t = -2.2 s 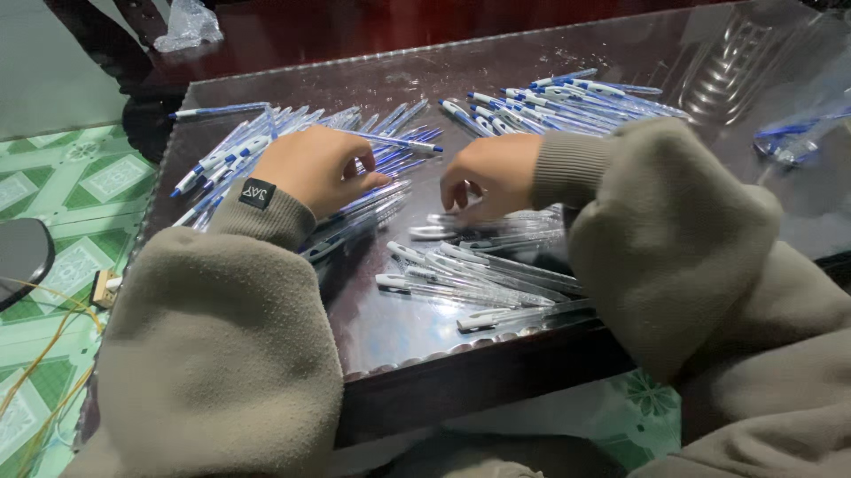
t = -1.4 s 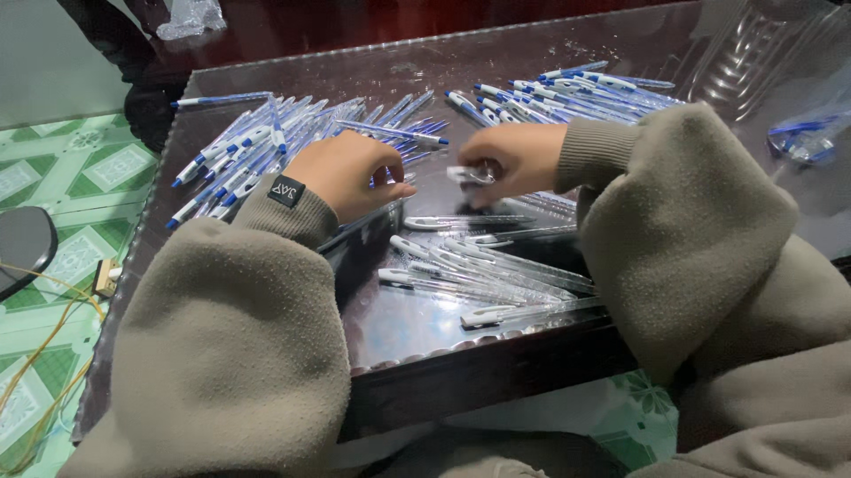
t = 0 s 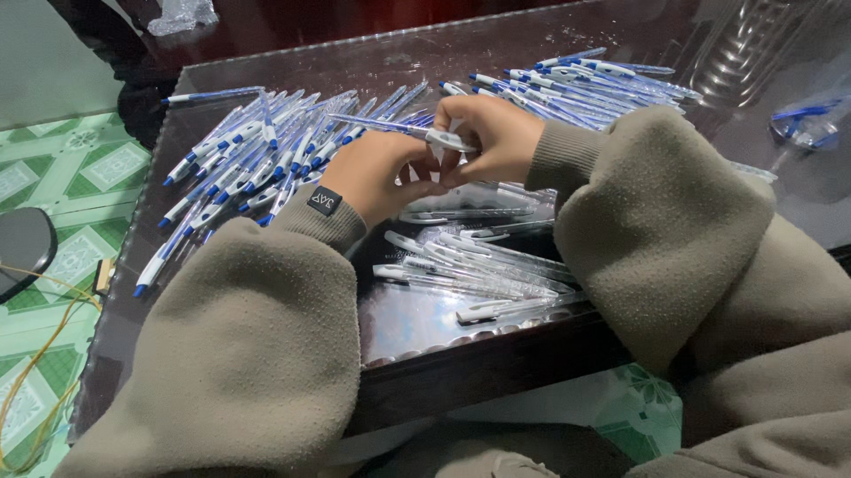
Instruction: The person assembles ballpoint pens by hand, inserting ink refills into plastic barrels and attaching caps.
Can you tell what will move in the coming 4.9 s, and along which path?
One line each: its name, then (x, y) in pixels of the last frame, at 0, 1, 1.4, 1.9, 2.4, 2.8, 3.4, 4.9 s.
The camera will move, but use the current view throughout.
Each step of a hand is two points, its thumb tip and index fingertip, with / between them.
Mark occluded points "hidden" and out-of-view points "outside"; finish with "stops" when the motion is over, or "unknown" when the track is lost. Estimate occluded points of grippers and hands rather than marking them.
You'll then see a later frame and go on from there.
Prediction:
clear pen barrel with white clip: (452, 141) (456, 119) (448, 131) (446, 108) (466, 128) (467, 133) (458, 134) (456, 136)
thin blue ink refill: hidden hidden hidden hidden (383, 142) (417, 142) hidden hidden
left hand: (446, 191)/(436, 180) (425, 107)/(417, 105) (447, 134)/(427, 120) (360, 172)/(347, 169) (381, 148)/(369, 138) (398, 140)/(389, 145) (287, 190)/(275, 190) (328, 174)/(322, 169)
right hand: (441, 189)/(442, 147) (459, 120)/(431, 121) (443, 146)/(426, 136) (444, 111)/(433, 117) (445, 137)/(433, 131) (444, 146)/(431, 140) (435, 139)/(415, 125) (434, 134)/(417, 129)

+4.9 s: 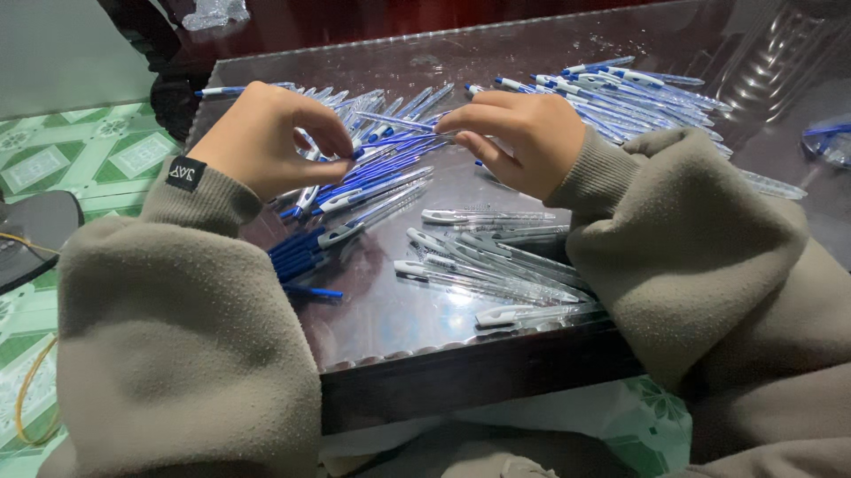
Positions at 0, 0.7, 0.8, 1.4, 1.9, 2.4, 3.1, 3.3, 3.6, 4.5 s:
clear pen barrel with white clip: (481, 138) (490, 132) (490, 132) (499, 119) (490, 131) (472, 159) (505, 105) (535, 145) hidden hidden
clear pen barrel with white clip: (485, 216) (485, 216) (485, 216) (485, 216) (485, 216) (485, 216) (485, 216) (485, 216) (485, 216) (489, 173)
blue pen plunger: (356, 154) (343, 99) (340, 98) (338, 83) (419, 124) (429, 159) (469, 101) hidden hidden hidden
left hand: (354, 170)/(348, 164) (349, 97)/(348, 69) (345, 95)/(344, 67) (332, 74)/(335, 63) (402, 137)/(401, 130) (434, 165)/(425, 160) (415, 114)/(393, 162) (412, 144)/(384, 160) (398, 164)/(394, 166) (440, 202)/(440, 194)
right hand: (460, 135)/(443, 129) (464, 125)/(445, 117) (463, 127)/(447, 118) (468, 114)/(455, 100) (462, 129)/(442, 113) (447, 163)/(425, 144) (479, 115)/(482, 107) (508, 122)/(510, 120) (490, 179)/(484, 168) (452, 201)/(445, 172)

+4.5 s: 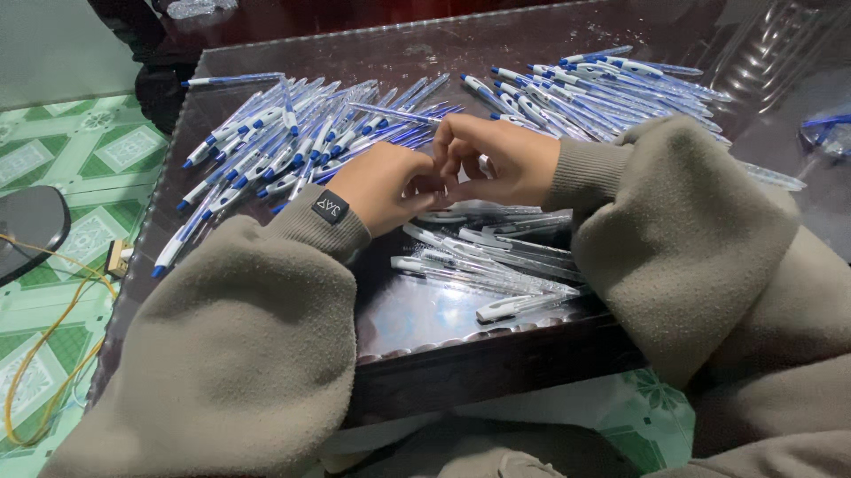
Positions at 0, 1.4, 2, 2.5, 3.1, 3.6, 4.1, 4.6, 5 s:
clear pen barrel with white clip: (485, 166) (467, 158) (462, 154) (457, 100) (464, 139) (466, 142) (470, 130) (476, 141) (447, 166)
thin blue ink refill: hidden hidden hidden hidden hidden (382, 135) (393, 127) (423, 137) hidden
left hand: (436, 196)/(436, 188) (412, 150)/(412, 149) (427, 152)/(430, 156) (368, 163)/(352, 157) (380, 164)/(358, 156) (362, 139)/(356, 141) (370, 131)/(356, 131) (414, 147)/(398, 143) (415, 147)/(393, 148)
right hand: (448, 195)/(441, 166) (485, 164)/(468, 159) (477, 161)/(458, 152) (473, 127)/(466, 105) (484, 149)/(468, 137) (486, 148)/(470, 141) (493, 133)/(476, 127) (474, 151)/(447, 132) (443, 173)/(413, 162)

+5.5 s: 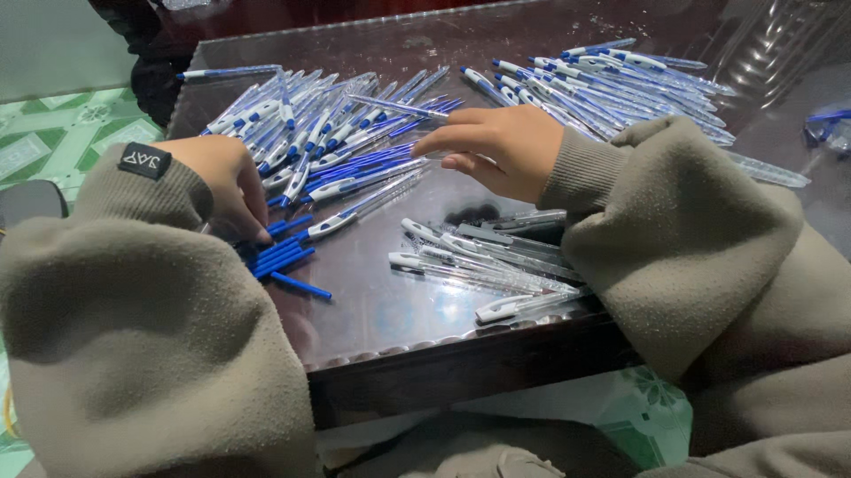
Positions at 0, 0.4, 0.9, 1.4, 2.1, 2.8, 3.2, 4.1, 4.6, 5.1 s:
clear pen barrel with white clip: hidden hidden hidden (473, 158) (460, 153) (446, 147) (452, 147) (457, 154) (508, 100) (551, 143)
blue pen plunger: (286, 226) (301, 198) (372, 172) (367, 169) (371, 164) (412, 150) (418, 149) (419, 151) (462, 129) (497, 112)
left hand: (269, 243)/(260, 232) (306, 196)/(284, 192) (360, 184)/(356, 176) (361, 179)/(352, 176) (362, 175)/(358, 171) (406, 159)/(398, 155) (403, 158)/(407, 173) (424, 158)/(396, 155) (423, 161)/(393, 139) (402, 169)/(395, 170)
right hand: (442, 160)/(416, 151) (442, 162)/(416, 155) (442, 162)/(409, 155) (443, 159)/(412, 153) (444, 153)/(415, 147) (443, 158)/(419, 129) (444, 144)/(439, 142) (441, 156)/(427, 140) (464, 102)/(475, 103) (495, 125)/(501, 107)

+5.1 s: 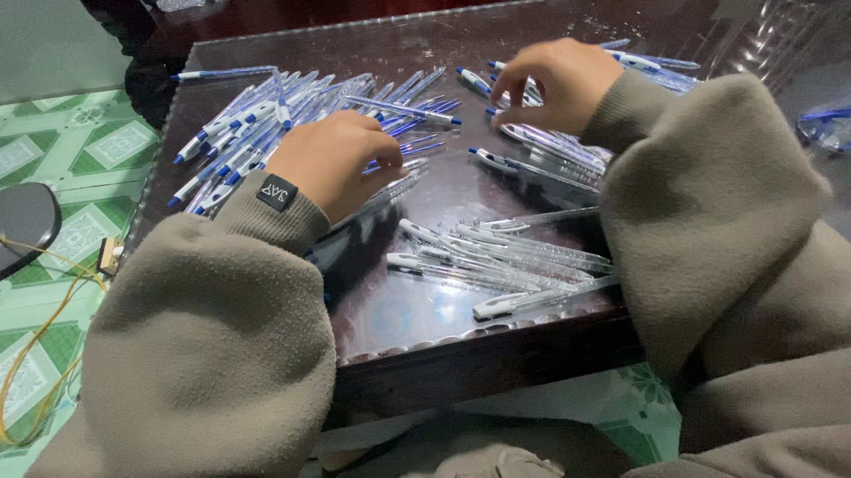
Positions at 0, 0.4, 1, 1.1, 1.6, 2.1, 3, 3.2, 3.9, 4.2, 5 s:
clear pen barrel with white clip: (537, 218) (537, 221) (483, 156) (472, 137) (455, 146) (465, 115) (444, 103) (445, 107) (455, 92) (460, 102) (451, 143)
thin blue ink refill: hidden hidden hidden hidden hidden hidden hidden hidden hidden (385, 157) (420, 136)
left hand: (400, 170)/(392, 171) (397, 177)/(395, 178) (392, 172)/(389, 175) (392, 174)/(388, 174) (396, 174)/(389, 172) (441, 148)/(448, 150) (425, 98)/(433, 86) (424, 97)/(437, 94) (367, 161)/(358, 158) (368, 160)/(354, 151) (415, 146)/(401, 138)
right hand: (492, 126)/(497, 108) (509, 214)/(495, 198) (488, 179)/(484, 166) (478, 155)/(481, 146) (451, 164)/(457, 150) (429, 126)/(422, 126) (436, 116)/(423, 54) (436, 117)/(432, 31) (444, 104)/(420, 71) (451, 109)/(430, 95) (435, 151)/(422, 144)

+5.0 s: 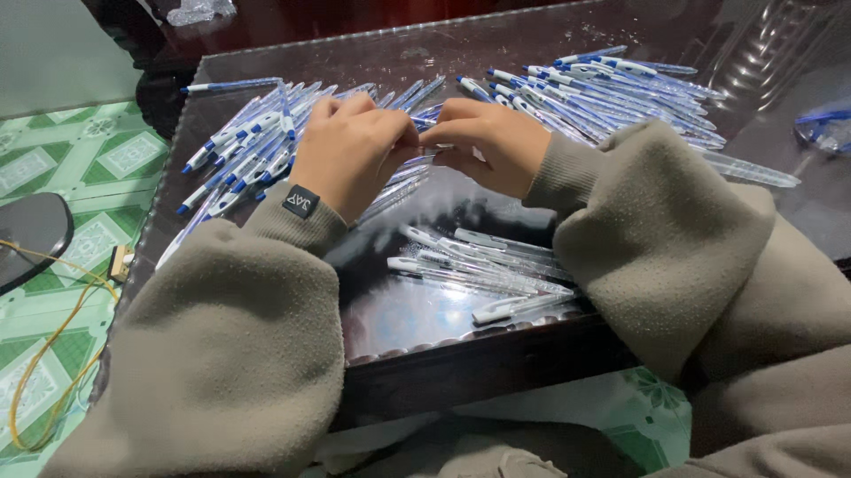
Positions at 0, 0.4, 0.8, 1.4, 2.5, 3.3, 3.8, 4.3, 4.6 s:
clear pen barrel with white clip: (449, 146) (467, 144) (463, 143) (464, 156) (473, 157) (448, 156) (455, 162) (446, 172) (457, 163)
blue pen plunger: hidden hidden (272, 255) (285, 204) (287, 203) (410, 154) (416, 163) (429, 169) hidden
left hand: (415, 151)/(402, 143) (295, 160)/(268, 159) (259, 259)/(263, 239) (282, 200)/(286, 187) (292, 192)/(293, 179) (407, 161)/(392, 161) (425, 169)/(399, 170) (435, 173)/(416, 170) (427, 155)/(407, 177)
right hand: (435, 155)/(422, 149) (438, 143)/(426, 139) (442, 150)/(428, 142) (440, 159)/(428, 157) (446, 149)/(428, 147) (431, 162)/(407, 127) (431, 176)/(407, 128) (441, 198)/(410, 119) (424, 184)/(402, 131)

